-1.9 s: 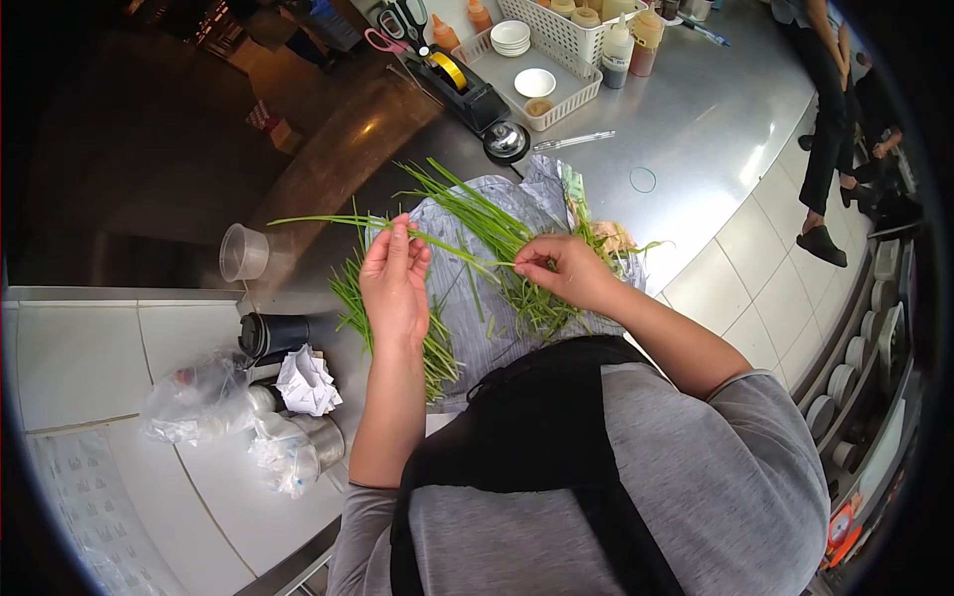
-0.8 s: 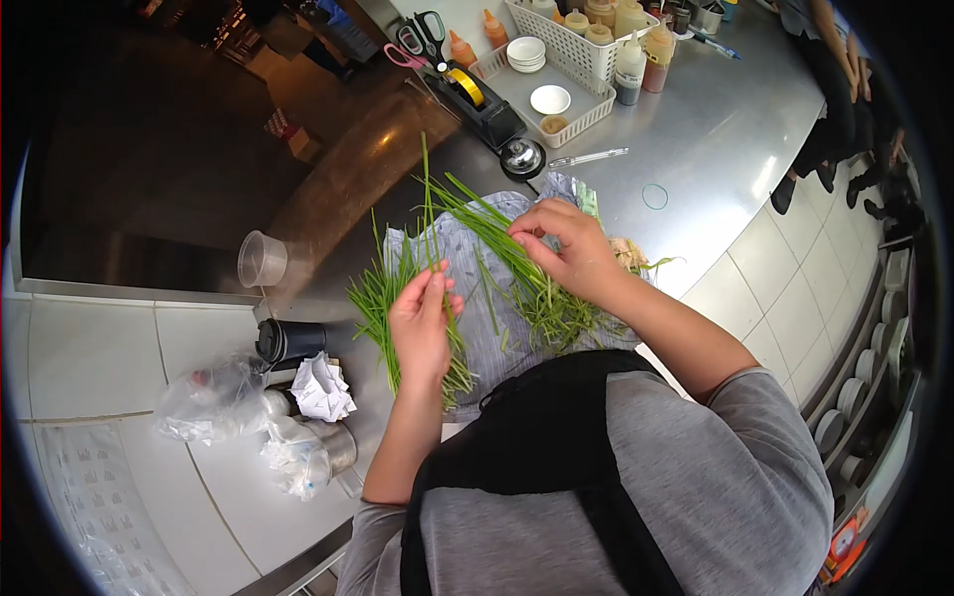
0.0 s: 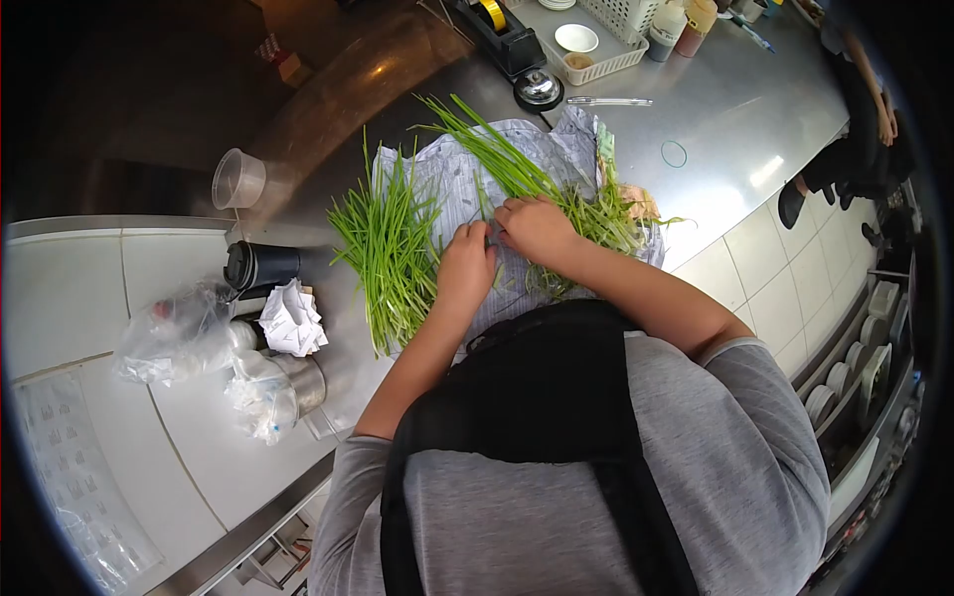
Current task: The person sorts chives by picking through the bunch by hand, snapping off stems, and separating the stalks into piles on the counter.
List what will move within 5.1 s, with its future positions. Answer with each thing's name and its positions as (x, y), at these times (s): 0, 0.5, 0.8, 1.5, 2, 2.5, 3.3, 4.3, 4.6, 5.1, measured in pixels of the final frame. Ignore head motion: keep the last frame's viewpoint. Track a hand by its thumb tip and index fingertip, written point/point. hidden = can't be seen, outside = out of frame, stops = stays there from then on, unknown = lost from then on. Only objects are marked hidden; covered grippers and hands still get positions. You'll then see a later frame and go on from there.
short chive piece: (483, 201) (489, 210) (513, 204) (584, 175) (575, 176) hidden hidden hidden hidden hidden
left hand: (490, 244)/(490, 233) (467, 263)/(459, 248) (509, 210)/(515, 204) (487, 263)/(480, 255) (547, 241)/(546, 231) (501, 161)/(522, 141) (499, 189)/(508, 176) (523, 242)/(525, 229) (548, 232)/(557, 220) (378, 266)/(365, 244)
right hand: (506, 237)/(506, 224) (509, 225)/(512, 218) (526, 222)/(525, 222) (587, 200)/(582, 201) (582, 207)/(577, 211) (570, 234)/(571, 238) (583, 249)/(581, 255) (581, 234)/(578, 239) (567, 244)/(564, 247) (560, 228)/(557, 218)

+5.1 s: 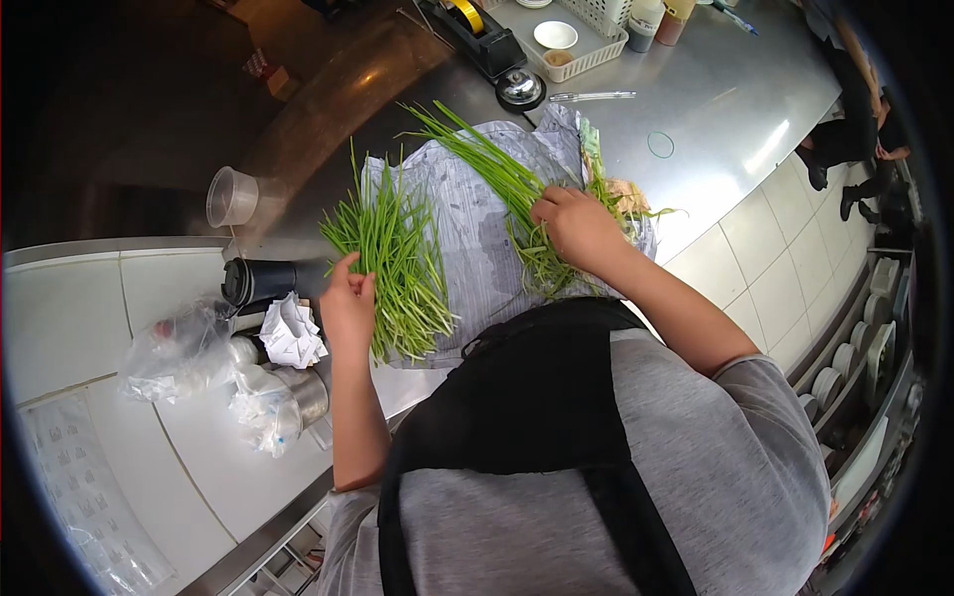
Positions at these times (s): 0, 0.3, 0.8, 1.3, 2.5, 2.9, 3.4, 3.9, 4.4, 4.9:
long green chive stalk: hidden hidden (480, 119) (418, 148) (520, 185) (491, 147) (503, 165) hidden hidden hidden
left hand: (370, 275)/(356, 255) (370, 269)/(361, 250) (519, 182)/(524, 171) (444, 160)/(456, 153) (553, 214)/(559, 205) (500, 167)/(511, 159) (503, 203)/(514, 204) (409, 282)/(418, 282) (385, 259)/(371, 235) (471, 241)/(465, 224)
right hand: (548, 227)/(545, 217) (527, 206)/(533, 200) (528, 202)/(530, 191) (550, 218)/(548, 209) (564, 230)/(562, 230) (548, 260)/(544, 263) (573, 152)/(567, 125) (532, 225)/(522, 222) (516, 201)/(516, 196) (519, 204)/(524, 195)

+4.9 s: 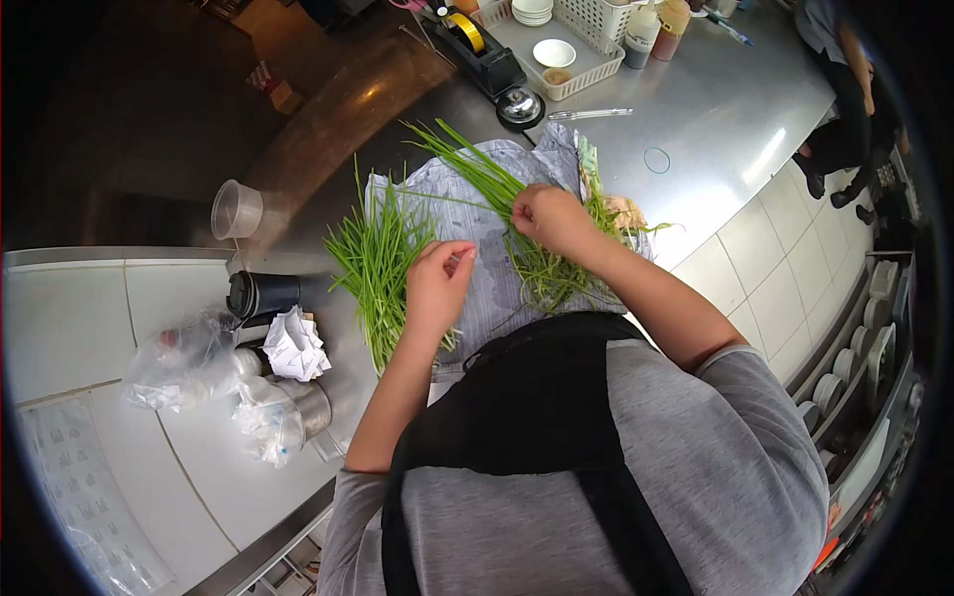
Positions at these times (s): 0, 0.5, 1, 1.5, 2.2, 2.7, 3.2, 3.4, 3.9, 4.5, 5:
long green chive stalk: (489, 182) (459, 158) (522, 185) (477, 149) (359, 214) hidden hidden hidden hidden hidden hidden
long green chive stalk: hidden hidden hidden hidden hidden (477, 160) (456, 161) (427, 183) (416, 203) (339, 240) hidden
long green chive stalk: hidden hidden hidden hidden hidden (482, 143) (496, 103) (554, 113) (516, 157) (470, 214) (470, 174)
left hand: (473, 258)/(467, 242) (503, 193)/(509, 189) (520, 209)/(516, 193) (507, 199)/(501, 184) (380, 273)/(367, 254) (415, 282)/(401, 262) (528, 186)/(525, 175) (492, 191)/(490, 173) (466, 203)/(466, 181) (376, 274)/(350, 248) (396, 258)/(380, 245)
right hand: (519, 222)/(523, 213) (535, 238)/(531, 238) (534, 243)/(531, 247) (549, 223)/(540, 230) (550, 211)/(546, 204) (533, 189)/(536, 186) (548, 189)/(542, 180) (566, 168)/(562, 160) (535, 211)/(533, 195) (561, 211)/(562, 205) (540, 211)/(538, 208)

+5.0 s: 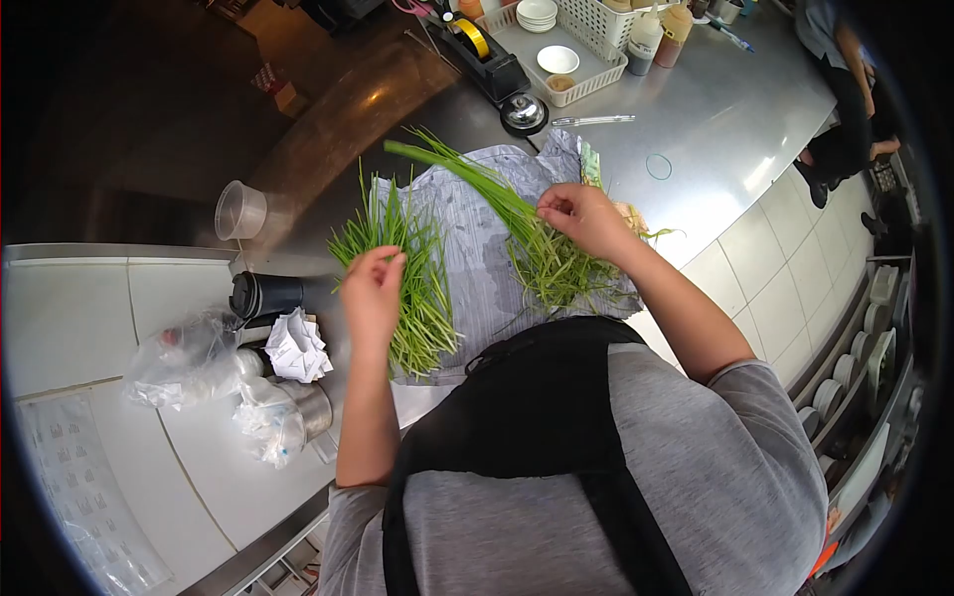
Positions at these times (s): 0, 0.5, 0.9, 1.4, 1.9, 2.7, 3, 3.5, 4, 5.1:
long green chive stalk: (474, 179) (479, 188) (401, 214) (488, 150) (384, 181) (386, 233) (411, 215) (419, 243) hidden hidden
thin chive leaf: hidden (542, 142) (599, 121) (510, 126) (428, 149) (378, 181) (436, 174) hidden hidden hidden
left hand: (400, 261)/(384, 248) (525, 208)/(528, 200) (422, 205)/(432, 201) (517, 153)/(524, 149) (433, 196)/(434, 187) (387, 232)/(407, 217) (434, 229)/(452, 220) (437, 276)/(456, 273) (377, 296)/(359, 271) (529, 185)/(535, 181)
right hand: (543, 217)/(541, 213) (566, 207)/(560, 209) (598, 169)/(590, 171) (552, 220)/(546, 224) (574, 212)/(569, 207) (553, 235)/(532, 212) (541, 222)/(531, 204) (513, 167)/(497, 158) (533, 214)/(537, 210) (542, 212)/(536, 211)

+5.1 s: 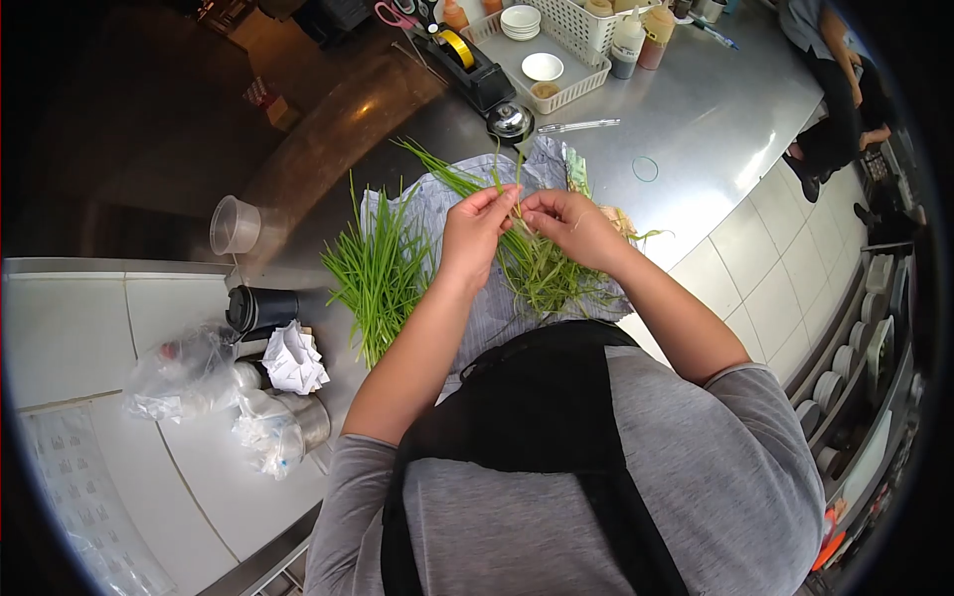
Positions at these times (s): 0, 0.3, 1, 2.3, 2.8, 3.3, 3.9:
long green chive stalk: (514, 201) (516, 208) (548, 219) (470, 265) hidden hidden hidden
long green chive stalk: hidden hidden hidden hidden hidden (482, 187) (518, 203)
left hand: (514, 193)/(520, 189) (508, 192)/(518, 189) (557, 239)/(552, 231) (478, 224)/(502, 249) (353, 245)/(356, 235) (448, 240)/(442, 221) (511, 216)/(517, 187)
right hand: (528, 219)/(522, 218) (556, 239)/(545, 237) (556, 236)/(555, 233) (518, 161)/(498, 152) (535, 225)/(533, 220) (517, 197)/(521, 192) (526, 208)/(518, 206)

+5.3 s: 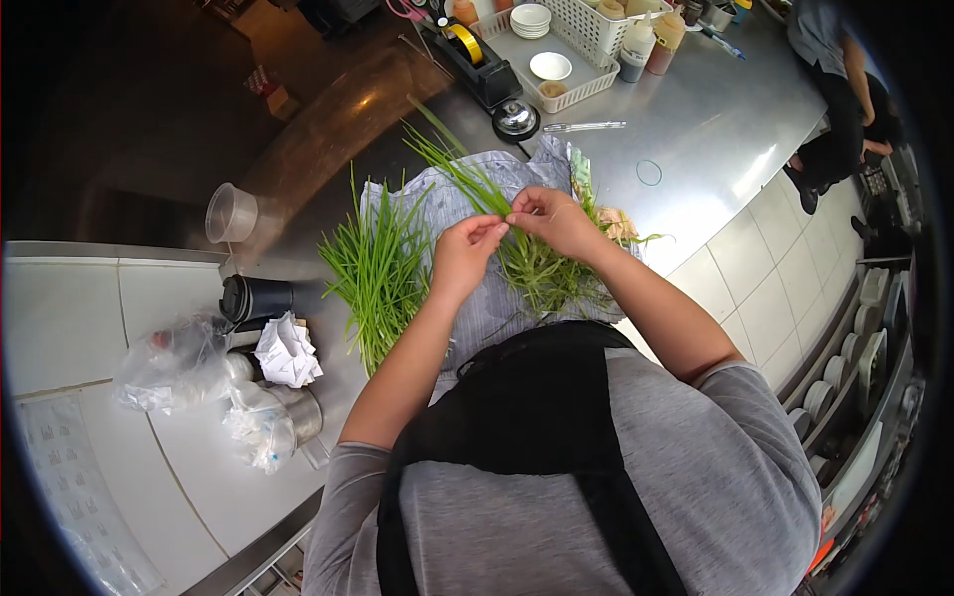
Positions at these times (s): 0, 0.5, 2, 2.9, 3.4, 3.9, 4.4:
long green chive stalk: (477, 171) (496, 187) hidden hidden hidden hidden hidden
thin chive stalk: hidden hidden hidden (478, 220) (508, 224) (526, 207) (530, 211)
left hand: (502, 229)/(501, 222) (514, 237)/(509, 224) (402, 311)/(400, 311) (470, 269)/(465, 256) (499, 261)/(502, 260) (527, 227)/(519, 212) (518, 234)/(517, 227)
right hand: (510, 221)/(518, 217) (538, 179)/(537, 179) (531, 255)/(532, 249) (482, 224)/(487, 223) (519, 192)/(516, 194) (536, 197)/(533, 199) (551, 190)/(549, 191)

